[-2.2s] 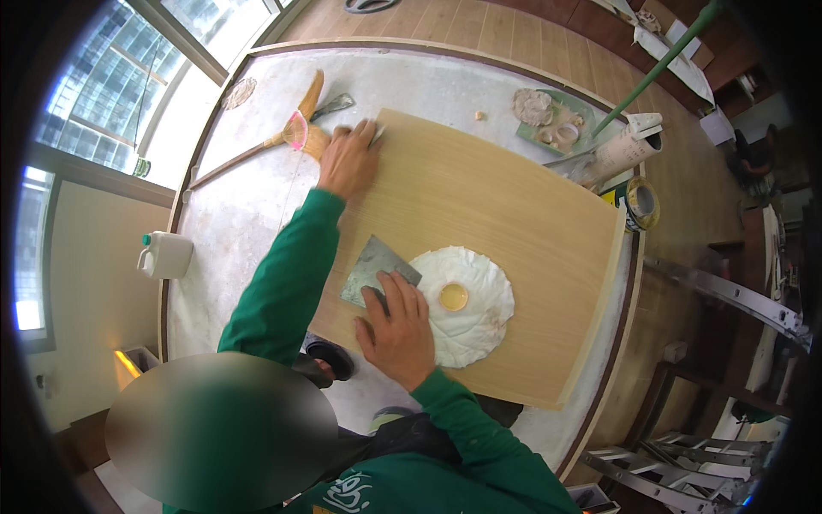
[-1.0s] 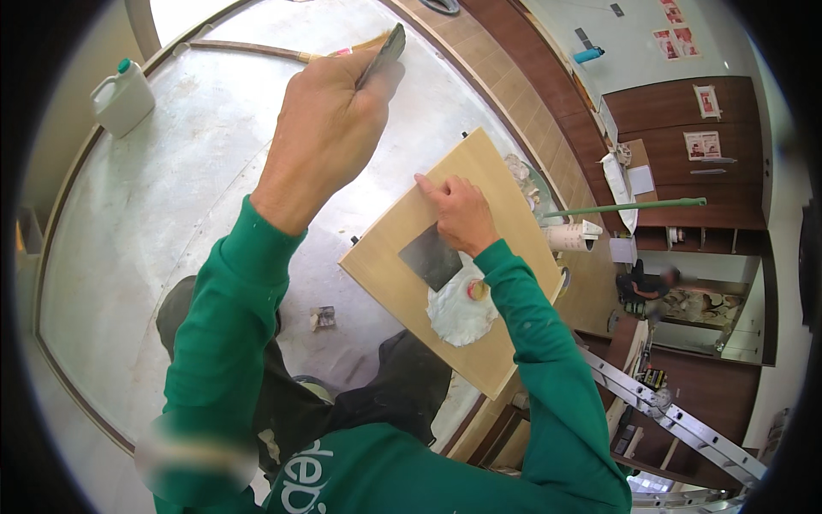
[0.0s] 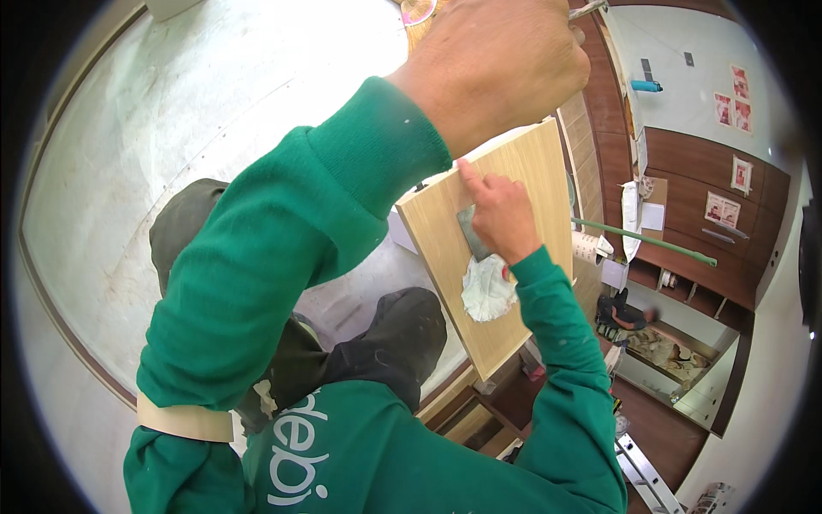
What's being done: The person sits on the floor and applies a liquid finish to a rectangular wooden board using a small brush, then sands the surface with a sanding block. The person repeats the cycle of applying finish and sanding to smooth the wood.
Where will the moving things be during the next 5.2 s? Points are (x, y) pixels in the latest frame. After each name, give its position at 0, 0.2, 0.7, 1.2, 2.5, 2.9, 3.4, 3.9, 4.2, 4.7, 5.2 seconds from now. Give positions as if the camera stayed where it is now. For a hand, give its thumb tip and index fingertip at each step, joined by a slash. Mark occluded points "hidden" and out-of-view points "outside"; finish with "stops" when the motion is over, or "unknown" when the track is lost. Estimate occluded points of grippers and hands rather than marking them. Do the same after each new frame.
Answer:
folded dark sandpaper: (587, 9) (589, 2) (576, 54) (522, 176) (459, 217) (456, 210) (455, 210) (442, 282) (413, 279) (386, 300) (465, 208)
left hand: (565, 29)/(546, 43) (563, 25)/(547, 38) (548, 84)/(524, 74) (546, 134)/(529, 79) outside/(503, 4) outside outside/(505, 0) (539, 8)/(503, 6) (522, 19)/(473, 24) (518, 23)/(466, 27) (508, 28)/(462, 30)
right hand: (482, 201)/(461, 161) (454, 230)/(427, 185) (496, 204)/(486, 159) (539, 135)/(523, 125) (446, 179)/(453, 181) (432, 181)/(453, 179) (427, 182)/(451, 182) (415, 258)/(444, 217) (383, 270)/(422, 200) (363, 302)/(383, 225) (450, 174)/(474, 172)

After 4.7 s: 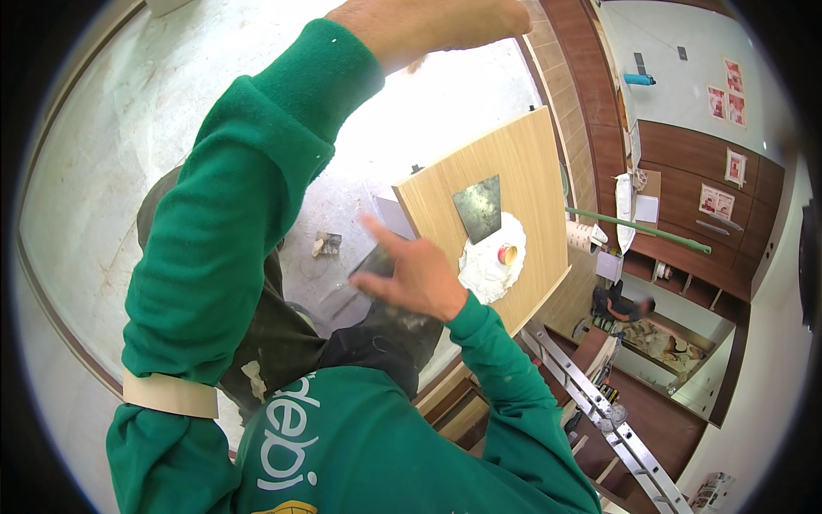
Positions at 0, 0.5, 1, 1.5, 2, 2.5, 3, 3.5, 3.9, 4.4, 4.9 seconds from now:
folded dark sandpaper: (383, 280) (458, 189) (448, 191) (402, 249) (408, 240) (480, 214) (539, 172) (539, 163) (497, 201) (472, 176) (446, 133)
left hand: (505, 7)/(457, 12) (496, 12)/(454, 14) (501, 3)/(470, 4) (520, 10)/outside (531, 33)/(485, 26) (499, 30)/(465, 6) (489, 40)/(452, 6) (491, 51)/(455, 16) (491, 51)/(454, 12) (495, 153)/(466, 107) (449, 155)/(453, 116)
right hand: (360, 282)/(379, 206) (443, 157)/(466, 155) (422, 163)/(450, 155) (381, 233)/(407, 207) (383, 239)/(419, 170) (458, 197)/(477, 144) (515, 155)/(528, 115) (520, 148)/(532, 110) (477, 194)/(482, 138) (503, 159)/(501, 147) (451, 236)/(468, 221)

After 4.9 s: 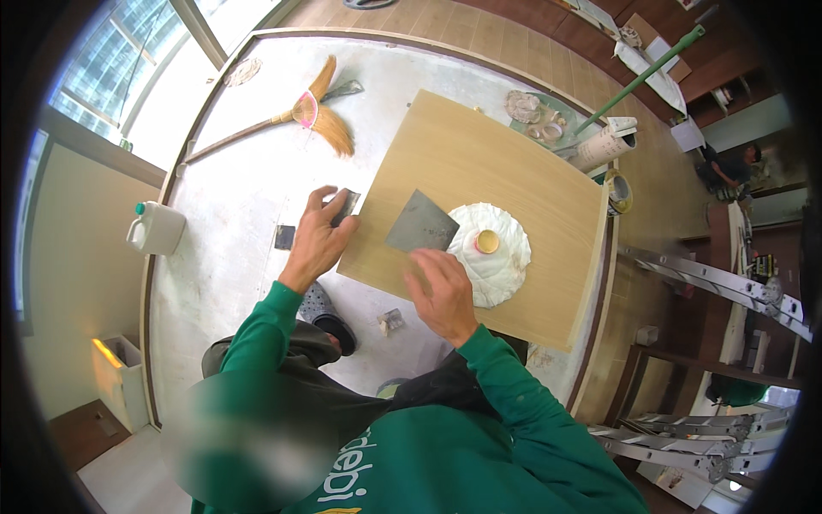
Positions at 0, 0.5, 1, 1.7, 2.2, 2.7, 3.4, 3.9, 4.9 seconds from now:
folded dark sandpaper: (345, 207) (375, 171) (393, 112) (261, 165) (272, 206) (274, 204) (269, 208) (270, 210) (290, 185)
left hand: (356, 221)/(344, 189) (383, 179)/(378, 159) (399, 120)/(395, 112) (262, 170)/(265, 159) (270, 183)/(279, 175) (271, 186)/(282, 181) (268, 185)/(273, 176) (267, 184)/(274, 177) (297, 200)/(284, 183)
right hand: (406, 274)/(413, 251) (406, 293)/(409, 274) (406, 295)/(409, 277) (397, 311)/(406, 287) (498, 352)/(508, 336) (483, 308)/(462, 311) (542, 337)/(529, 335) (556, 340)/(542, 337) (561, 326)/(547, 325)

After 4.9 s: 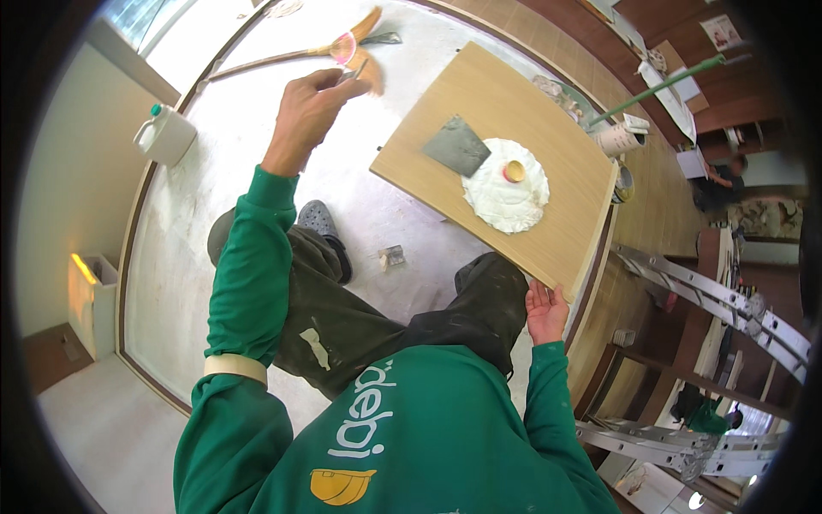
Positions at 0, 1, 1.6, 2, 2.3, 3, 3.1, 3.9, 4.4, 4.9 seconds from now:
folded dark sandpaper: (353, 75) (331, 99) (352, 109) (369, 126) (381, 123) (375, 74) (373, 68) (349, 81) (366, 49) (381, 42)
rectangular wooden board: (503, 161) (506, 152) (499, 156) (497, 158) (491, 153) (478, 162) (475, 162) (473, 157) (461, 146) (458, 151)
left hand: (363, 83)/(342, 77) (353, 78)/(336, 73) (369, 83)/(364, 89) (380, 100)/(376, 109) (392, 97)/(395, 108) (386, 53)/(383, 60) (385, 49)/(382, 55) (354, 60)/(361, 68) (376, 32)/(382, 42) (395, 26)/(395, 32)
right hand: (562, 284)/(548, 281) (500, 266)/(480, 261) (545, 219)/(534, 218) (581, 145)/(589, 148) (579, 145)/(579, 152) (569, 195)/(565, 197) (566, 202)/(561, 203) (559, 203)/(550, 200) (529, 226)/(526, 220) (521, 223)/(514, 224)

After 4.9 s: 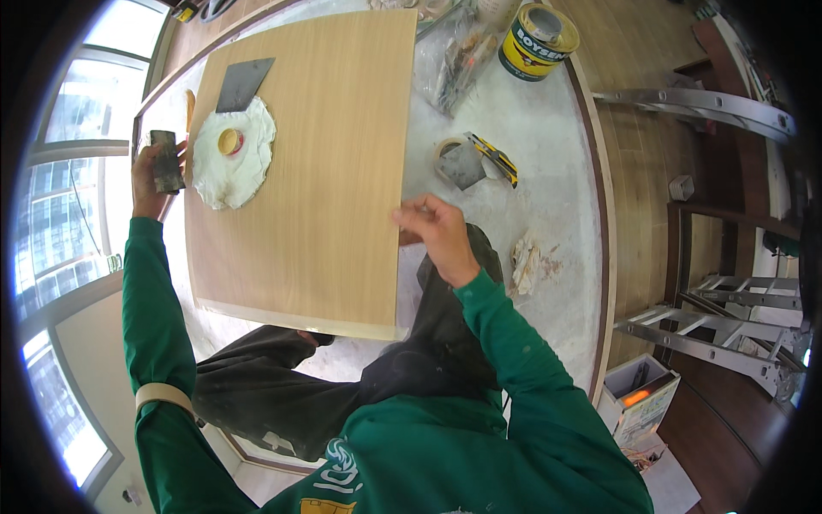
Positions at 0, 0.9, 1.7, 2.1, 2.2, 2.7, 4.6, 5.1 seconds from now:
folded dark sandpaper: (166, 162) (357, 315) (392, 236) (400, 92) (391, 151) (404, 57) (484, 248) (477, 252)
rectangular wooden board: (295, 177) (297, 159) stops
left hand: (157, 145)/(171, 137) (336, 304)/(329, 260) (314, 184)/(306, 153) (319, 186)/(305, 155) (318, 187)/(302, 153) (324, 188)/(301, 147) (367, 150)/(324, 99) (382, 245)/(346, 159)
right hand: (398, 210)/(398, 210) (432, 301)/(420, 284) (390, 215)/(385, 212) (396, 85)/(386, 90) (391, 133)/(383, 133) (399, 52)/(396, 61) (497, 240)/(475, 219) (486, 245)/(468, 220)

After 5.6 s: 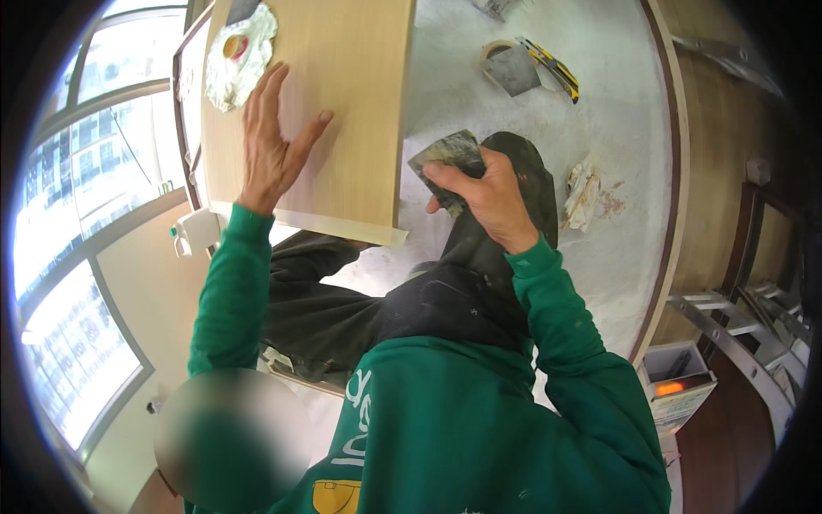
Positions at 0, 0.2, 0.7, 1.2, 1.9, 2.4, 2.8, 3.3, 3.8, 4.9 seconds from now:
folded dark sandpaper: (448, 167) (423, 171) (421, 182) (426, 163) (496, 163) (495, 176) (410, 144) (413, 3) outside (426, 180)
left hand: (330, 118)/(289, 67) (335, 96)/(297, 55) (340, 93)/(301, 54) (341, 91)/(302, 50) (347, 104)/(302, 57) (410, 62)/(358, 6) (339, 72)/(305, 35) (334, 75)/(301, 37) (339, 76)/(303, 37) (340, 80)/(301, 36)
right hand: (434, 167)/(425, 163) (400, 176)/(401, 169) (401, 186)/(419, 174) (409, 175)/(426, 166) (475, 157)/(471, 157) (485, 163)/(478, 158) (400, 133)/(401, 131) outside/(397, 2) outside (421, 162)/(417, 157)

